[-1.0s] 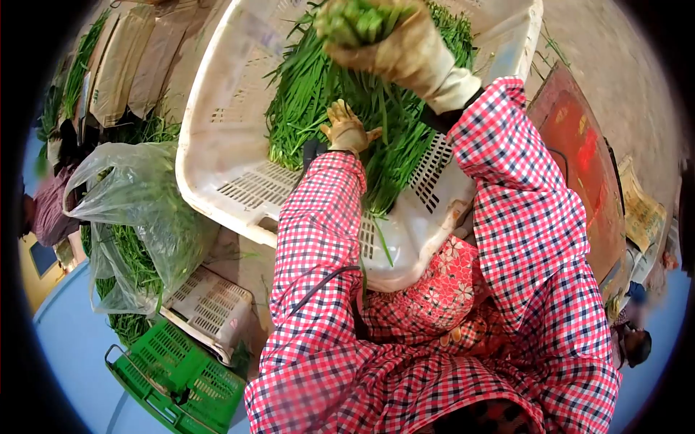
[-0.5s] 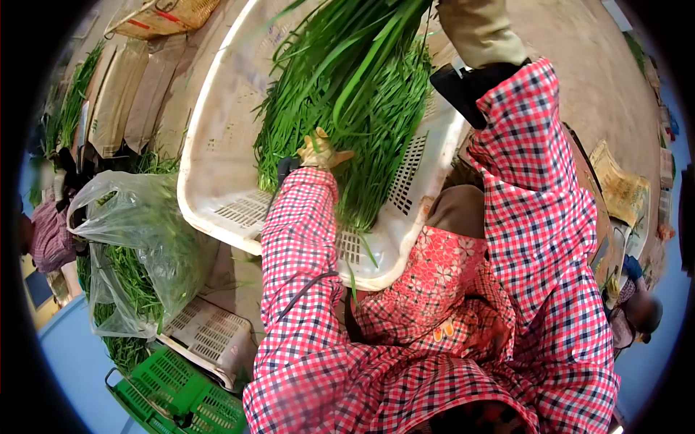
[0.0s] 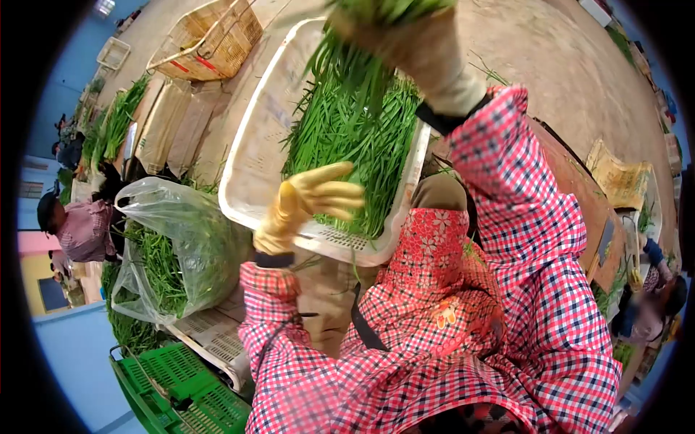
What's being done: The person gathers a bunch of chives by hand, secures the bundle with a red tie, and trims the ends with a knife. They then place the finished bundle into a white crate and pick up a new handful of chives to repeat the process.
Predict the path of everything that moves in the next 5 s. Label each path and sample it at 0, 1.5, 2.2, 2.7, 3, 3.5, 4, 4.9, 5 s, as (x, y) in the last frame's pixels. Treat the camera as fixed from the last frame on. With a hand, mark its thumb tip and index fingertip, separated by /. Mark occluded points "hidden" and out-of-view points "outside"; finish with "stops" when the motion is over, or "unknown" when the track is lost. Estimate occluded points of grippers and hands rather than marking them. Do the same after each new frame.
bunch of green chives: (364, 43) (417, 126) (445, 116) (420, 125) (433, 126) (458, 133) (449, 127) (447, 126) (459, 129)
left hand: (296, 184)/(348, 170) (423, 228)/(440, 176) (396, 227)/(447, 207) (381, 244)/(437, 189) (411, 235)/(447, 176) (416, 225)/(474, 203) (416, 205)/(461, 203) (396, 224)/(457, 207) (405, 231)/(468, 213)
right hand: (344, 26)/(348, 25) (393, 291)/(385, 286) (573, 124)/(547, 105) (592, 112)/(563, 102) (598, 120)/(574, 106) (547, 128)/(526, 132) (539, 158)/(504, 160) (629, 117)/(606, 101) (601, 91)/(579, 80)

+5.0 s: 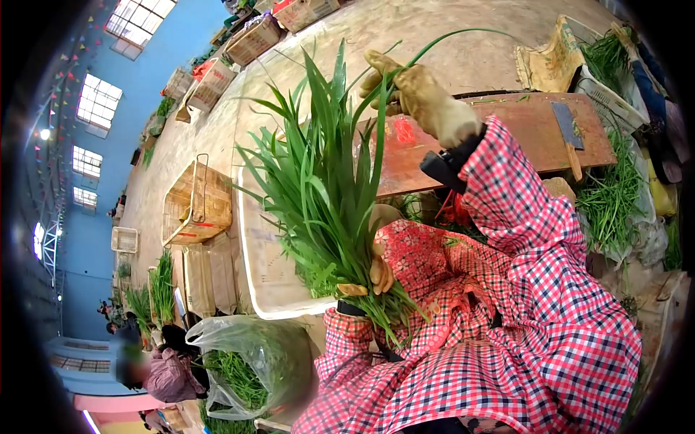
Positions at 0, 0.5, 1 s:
bunch of green chives: (328, 195) (332, 202) (339, 204)
left hand: (341, 283)/(375, 245) (338, 268)/(371, 247) (339, 259)/(374, 241)
right hand: (380, 59)/(364, 73) (352, 85)/(342, 101) (361, 158)/(354, 173)

